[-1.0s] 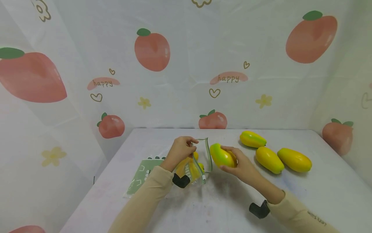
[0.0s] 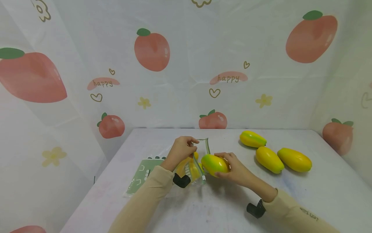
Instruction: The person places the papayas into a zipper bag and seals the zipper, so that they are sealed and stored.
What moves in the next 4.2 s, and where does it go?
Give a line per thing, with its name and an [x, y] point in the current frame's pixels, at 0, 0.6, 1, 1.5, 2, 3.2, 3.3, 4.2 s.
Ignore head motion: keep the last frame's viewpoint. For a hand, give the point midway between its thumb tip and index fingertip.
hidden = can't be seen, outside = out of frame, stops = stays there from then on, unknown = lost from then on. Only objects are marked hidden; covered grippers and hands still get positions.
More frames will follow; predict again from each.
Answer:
yellow papaya with green patch: [215, 166] [211, 166] [209, 165] [203, 165] [198, 165] [192, 167] stops
right hand: [214, 166] [213, 163] [211, 163] [208, 163] [204, 164] [198, 165] [198, 165] [216, 154]

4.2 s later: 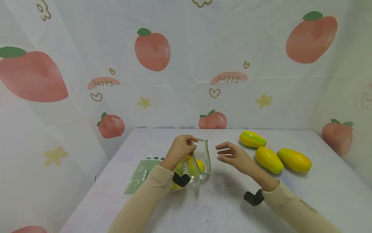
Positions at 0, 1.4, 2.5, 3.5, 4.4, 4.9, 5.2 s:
yellow papaya: [270, 160] [270, 160] [269, 159] [267, 160] [250, 152] [240, 154] [233, 157]
right hand: [216, 154] [273, 138] [267, 154] [266, 156] [250, 149] [239, 150] [232, 154]

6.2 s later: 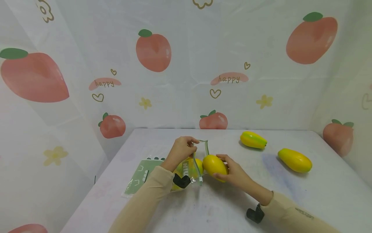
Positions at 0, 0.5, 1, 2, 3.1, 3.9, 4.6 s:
yellow papaya: [216, 168] [211, 169] [209, 169] [201, 167] [193, 168] [190, 169] [188, 170]
right hand: [213, 165] [208, 168] [206, 169] [206, 166] [200, 167] [201, 168] [200, 171]

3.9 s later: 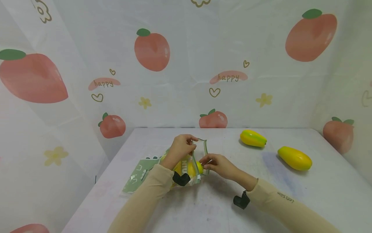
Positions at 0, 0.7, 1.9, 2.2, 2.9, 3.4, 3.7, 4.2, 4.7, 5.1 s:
right hand: [200, 167] [200, 170] [232, 146] [247, 141] [274, 139] [283, 145] [285, 148] [292, 149] [294, 152] [293, 152]

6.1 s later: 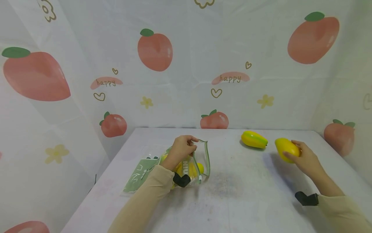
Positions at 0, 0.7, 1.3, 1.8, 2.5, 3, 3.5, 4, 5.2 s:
yellow papaya: [287, 150] [268, 148] [250, 153] [237, 158] [222, 167] [216, 171] [211, 172] [208, 170] [197, 166]
right hand: [290, 146] [267, 144] [251, 151] [237, 157] [220, 166] [214, 170] [209, 172] [205, 168] [201, 166]

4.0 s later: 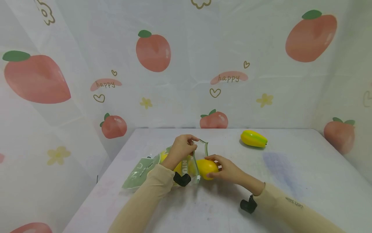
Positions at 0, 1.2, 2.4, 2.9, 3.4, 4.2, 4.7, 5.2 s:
yellow papaya: [206, 170] [196, 166] [192, 167] stops
right hand: [204, 168] [200, 166] [203, 166] [212, 160] [240, 138] [251, 131] [252, 136] [252, 138]

